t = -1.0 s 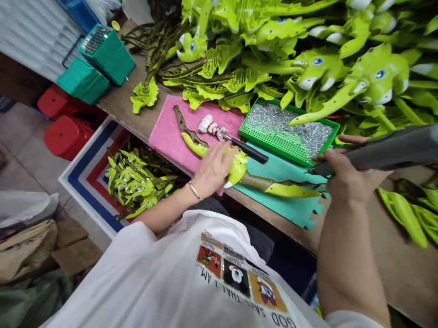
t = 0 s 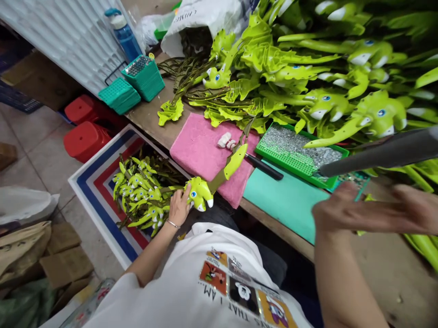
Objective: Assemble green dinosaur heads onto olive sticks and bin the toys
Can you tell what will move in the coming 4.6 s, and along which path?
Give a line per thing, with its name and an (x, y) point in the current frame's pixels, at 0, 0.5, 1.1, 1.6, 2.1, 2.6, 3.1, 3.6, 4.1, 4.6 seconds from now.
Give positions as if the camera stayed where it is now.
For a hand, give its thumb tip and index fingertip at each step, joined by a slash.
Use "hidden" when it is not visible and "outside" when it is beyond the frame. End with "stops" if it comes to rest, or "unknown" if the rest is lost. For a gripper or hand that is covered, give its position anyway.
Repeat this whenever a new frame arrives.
assembled green dinosaur bow toy: (199, 193) (201, 195) (207, 195) (212, 196) (203, 203) (191, 206) (186, 205) (181, 202) (180, 200) (181, 194)
cloth-wrapped hammer with black handle: (249, 158) (257, 159) (242, 198) (238, 197) (249, 191) (261, 180) (269, 168) (252, 168) (267, 166) (274, 177)
left hand: (187, 200)/(189, 184) (194, 205)/(189, 187) (196, 210)/(200, 191) (201, 211)/(203, 193) (188, 219)/(194, 198) (176, 222)/(183, 200) (182, 219)/(182, 196) (166, 215)/(174, 195) (172, 214)/(176, 190) (169, 207)/(166, 203)
right hand: (319, 185)/(367, 177) (250, 158)/(247, 151) (239, 199)/(231, 184) (237, 201)/(225, 183) (244, 193)/(238, 172) (251, 183)/(251, 163) (262, 169)/(263, 152) (249, 170)/(247, 151) (262, 167)/(263, 148) (268, 178)/(270, 167)

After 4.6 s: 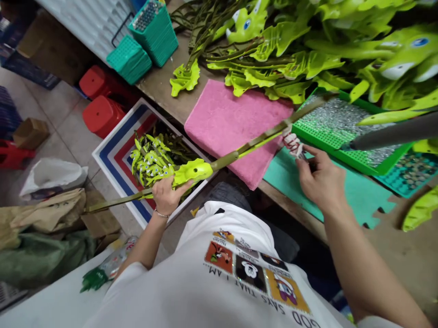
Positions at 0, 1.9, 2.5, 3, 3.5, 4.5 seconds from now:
assembled green dinosaur bow toy: (194, 172) (283, 145) (268, 153) (259, 149) (139, 198) (161, 175)
cloth-wrapped hammer with black handle: (303, 158) (287, 143) stops
left hand: (183, 184)/(180, 180) (299, 171)/(278, 171) (288, 176)/(273, 173) (272, 173)/(262, 169) (143, 199)/(140, 193) (183, 160)/(180, 155)
right hand: (297, 158)/(301, 145) (401, 116)/(393, 121) (286, 172)/(290, 173) (252, 178)/(253, 176) (233, 176)/(234, 165) (251, 180)/(247, 176)

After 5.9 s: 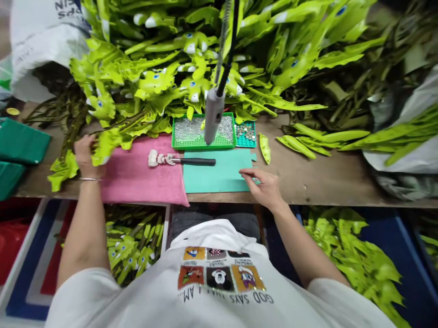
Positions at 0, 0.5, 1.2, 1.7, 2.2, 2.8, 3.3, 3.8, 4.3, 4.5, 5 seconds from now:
green half shell with olive stick: (108, 144) (157, 160) (223, 182) (220, 177) (222, 176) (221, 178) (220, 178) (223, 177) (227, 175) stops
right hand: (244, 175)/(239, 173) (261, 145)/(255, 141) (244, 141)/(243, 135) (235, 184)/(233, 179) (248, 138)/(248, 134) (233, 187)/(237, 181) (233, 177)/(235, 175) (235, 180)/(235, 178) (224, 189)/(225, 173) (221, 186)/(223, 172) (231, 186)/(232, 174)

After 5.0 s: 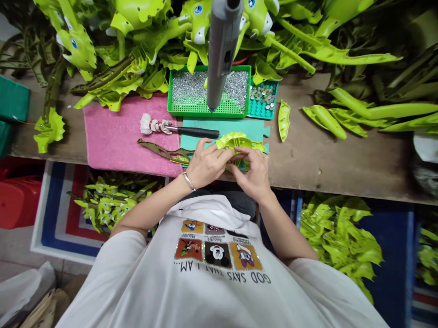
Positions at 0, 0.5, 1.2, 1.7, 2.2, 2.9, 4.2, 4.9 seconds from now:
left hand: (223, 158)/(231, 156) (226, 161)/(227, 157) (221, 170)/(232, 163) (222, 171)/(235, 166) (221, 175)/(233, 172) (220, 176)/(231, 173) (220, 178)/(232, 173) (224, 177)/(234, 169)
right hand: (231, 164)/(234, 150) (234, 162)/(236, 154) (238, 165)/(241, 158) (239, 172)/(237, 172) (240, 175)/(241, 173) (243, 174)/(241, 174) (241, 169)/(241, 171) (241, 169)/(249, 171)

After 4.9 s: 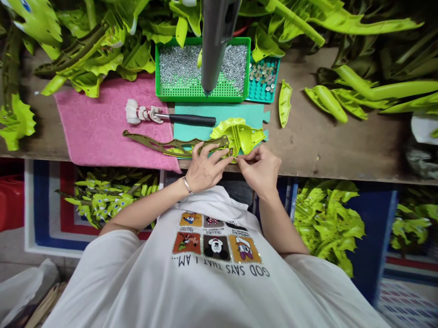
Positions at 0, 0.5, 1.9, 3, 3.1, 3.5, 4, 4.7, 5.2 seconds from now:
green half shell with olive stick: (224, 141) (223, 142) (216, 149) (204, 150) (207, 146) (195, 143) (198, 146) (200, 145) (202, 140)
green dinosaur head shell with blue eye: outside outside (282, 123) (245, 137) (255, 125) (230, 141) (231, 140) (231, 140) (235, 135)
left hand: (221, 168)/(231, 159) (224, 174)/(233, 158) (225, 173)/(233, 162) (221, 170)/(234, 159) (221, 170)/(234, 160) (210, 170)/(216, 161) (208, 154)/(209, 141) (210, 152)/(212, 143) (204, 147)/(211, 131)
right hand: (239, 159)/(247, 161) (237, 158)/(244, 161) (228, 143)/(232, 143) (273, 139)/(270, 129) (278, 137)/(277, 126) (262, 143)/(256, 135) (262, 141)/(255, 136) (255, 137)/(253, 130) (262, 126)/(259, 128)

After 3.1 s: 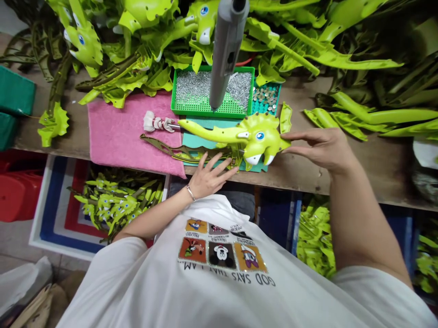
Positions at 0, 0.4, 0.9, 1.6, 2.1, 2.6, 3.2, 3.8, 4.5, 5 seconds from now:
green half shell with olive stick: (212, 155) (201, 150) (204, 154) (205, 153) (207, 149) (202, 140) (201, 136) (205, 164) (196, 154) (195, 153)
green dinosaur head shell with blue eye: (256, 138) (232, 151) (234, 151) (234, 151) (236, 146) (231, 136) (236, 134) (229, 161) (222, 151) (226, 152)
left hand: (224, 178)/(236, 169) (214, 177)/(219, 169) (212, 162)/(214, 150) (214, 160)/(217, 152) (209, 155)/(217, 141) (206, 147)/(207, 131) (173, 139)/(178, 130) (197, 166)/(201, 145) (205, 159)/(210, 139) (214, 164)/(216, 133)
right hand: (278, 151)/(277, 141) (263, 155)/(257, 147) (263, 153)/(257, 148) (257, 149)/(256, 143) (262, 140)/(261, 141) (242, 148)/(241, 142) (182, 137)/(182, 138) (255, 136)/(254, 134) (334, 69)/(346, 70) outside

